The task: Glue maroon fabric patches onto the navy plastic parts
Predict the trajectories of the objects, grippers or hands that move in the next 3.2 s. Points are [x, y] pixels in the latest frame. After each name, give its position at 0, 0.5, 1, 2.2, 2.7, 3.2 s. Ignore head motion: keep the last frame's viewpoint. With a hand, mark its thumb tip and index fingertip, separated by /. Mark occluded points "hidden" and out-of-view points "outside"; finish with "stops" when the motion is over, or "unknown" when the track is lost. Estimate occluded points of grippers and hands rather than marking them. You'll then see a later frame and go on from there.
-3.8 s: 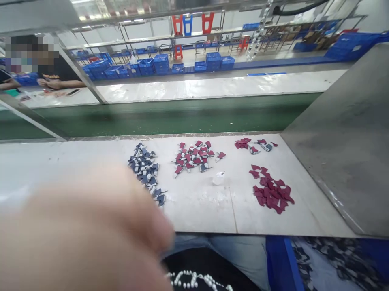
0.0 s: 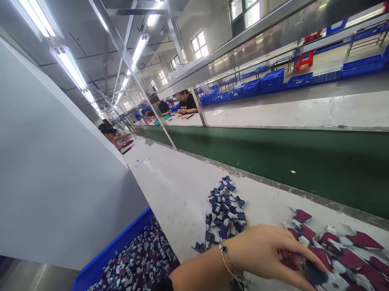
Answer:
navy and grey plastic part: [315, 272] outside outside hidden hidden outside

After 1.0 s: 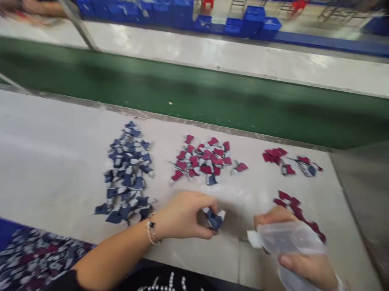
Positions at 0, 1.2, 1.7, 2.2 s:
clear plastic glue bottle: [291, 241] hidden hidden [281, 252]

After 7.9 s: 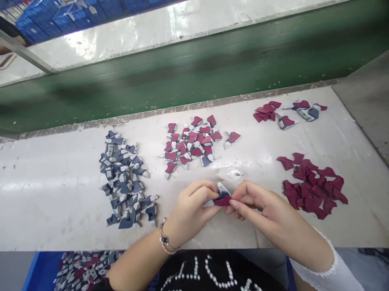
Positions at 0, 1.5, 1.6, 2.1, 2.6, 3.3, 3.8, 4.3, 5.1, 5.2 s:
navy and grey plastic part: [222, 194] [226, 208] [227, 210] [227, 210] [227, 210] [227, 210] [223, 206] [223, 206] [219, 193] [219, 195]
maroon fabric patch: [223, 201] [225, 218] [226, 220] [226, 219] [225, 220] [225, 221] [222, 216] [222, 216] [220, 199] [220, 202]
left hand: [226, 204]/[217, 201] [234, 236]/[219, 216] [234, 236]/[220, 216] [233, 237]/[222, 219] [231, 231]/[221, 218] [225, 218]/[222, 213] [227, 229]/[220, 212] [227, 228]/[220, 214] [223, 208]/[218, 194] [224, 210]/[216, 200]
right hand: [231, 198]/[234, 208] [231, 208]/[230, 216] [231, 212]/[225, 215] [228, 209]/[231, 226] [231, 214]/[231, 226] [228, 210]/[230, 225] [230, 217]/[213, 194] [226, 209]/[217, 211] [227, 204]/[215, 184] [229, 205]/[213, 189]

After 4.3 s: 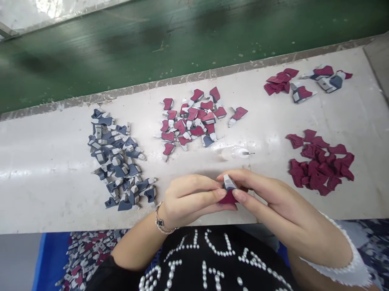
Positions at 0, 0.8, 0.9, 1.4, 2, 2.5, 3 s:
navy and grey plastic part: [229, 188] [224, 174] [224, 176] [222, 182] [222, 176] [234, 201] [239, 200]
maroon fabric patch: [228, 198] [225, 181] [225, 183] [224, 182] [223, 181] hidden hidden
left hand: [232, 209]/[226, 196] [227, 189]/[223, 175] [229, 192]/[220, 181] [229, 191]/[220, 183] [227, 184]/[225, 173] [226, 198]/[234, 200] [240, 214]/[232, 200]
right hand: [233, 191]/[222, 193] [232, 185]/[219, 165] [234, 186]/[217, 170] [242, 187]/[214, 177] [233, 182]/[219, 171] [245, 208]/[227, 199] [243, 204]/[243, 211]

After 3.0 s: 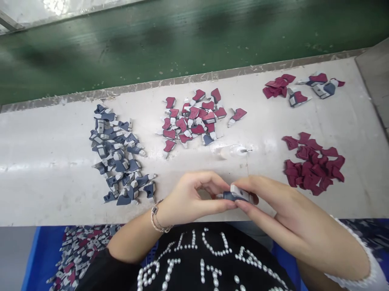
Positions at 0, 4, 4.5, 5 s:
clear plastic glue bottle: [236, 152] [237, 157] [275, 167] [294, 150]
navy and grey plastic part: [236, 194] [187, 151] stops
navy and grey plastic part: hidden [149, 150] [204, 173] [215, 171]
left hand: [236, 208]/[229, 195] [152, 150]/[160, 145] [211, 181]/[208, 173] [209, 162]/[213, 168]
right hand: [240, 198]/[239, 205] [236, 159]/[228, 144] [284, 173]/[255, 161] [281, 172]/[263, 149]

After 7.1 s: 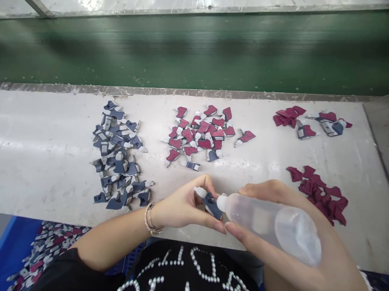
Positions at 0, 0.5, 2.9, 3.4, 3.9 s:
clear plastic glue bottle: [272, 225] [280, 237] hidden hidden hidden
left hand: [226, 233]/[212, 197] [224, 236]/[212, 200] [225, 235]/[209, 199] [219, 227]/[205, 194] [210, 235]/[200, 194]
right hand: [231, 218]/[241, 206] [233, 228]/[242, 213] unknown

